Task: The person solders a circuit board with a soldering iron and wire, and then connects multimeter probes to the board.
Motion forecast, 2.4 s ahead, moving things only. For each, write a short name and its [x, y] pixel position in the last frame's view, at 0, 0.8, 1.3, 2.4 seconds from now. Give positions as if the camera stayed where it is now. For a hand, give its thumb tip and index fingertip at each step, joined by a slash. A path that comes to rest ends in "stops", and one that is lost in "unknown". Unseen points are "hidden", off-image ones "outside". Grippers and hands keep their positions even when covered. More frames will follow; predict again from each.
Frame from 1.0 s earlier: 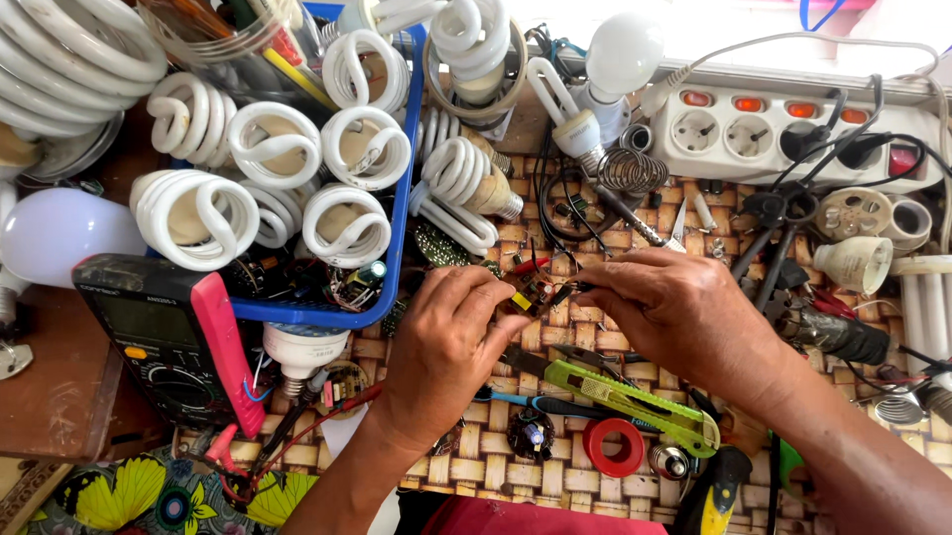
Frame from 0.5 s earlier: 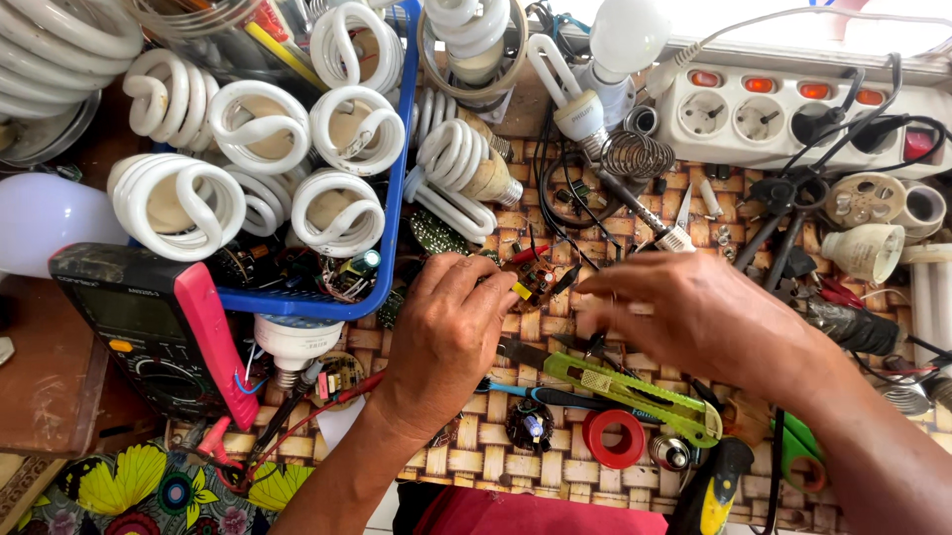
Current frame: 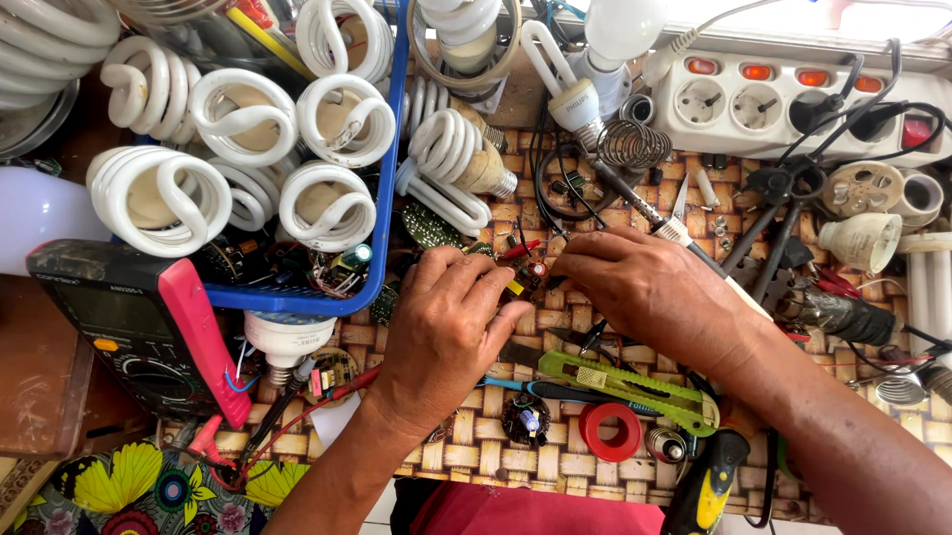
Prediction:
small round brown circuit board with components and wires: [528, 276] [539, 295] [532, 289] [584, 332]
left hand: [528, 301]/[510, 280] [532, 307]/[521, 300] [517, 303]/[524, 293] [558, 340]/[548, 321]
right hand: [568, 287]/[551, 269] [571, 263]/[548, 237] [583, 257]/[556, 241] [595, 399]/[547, 288]

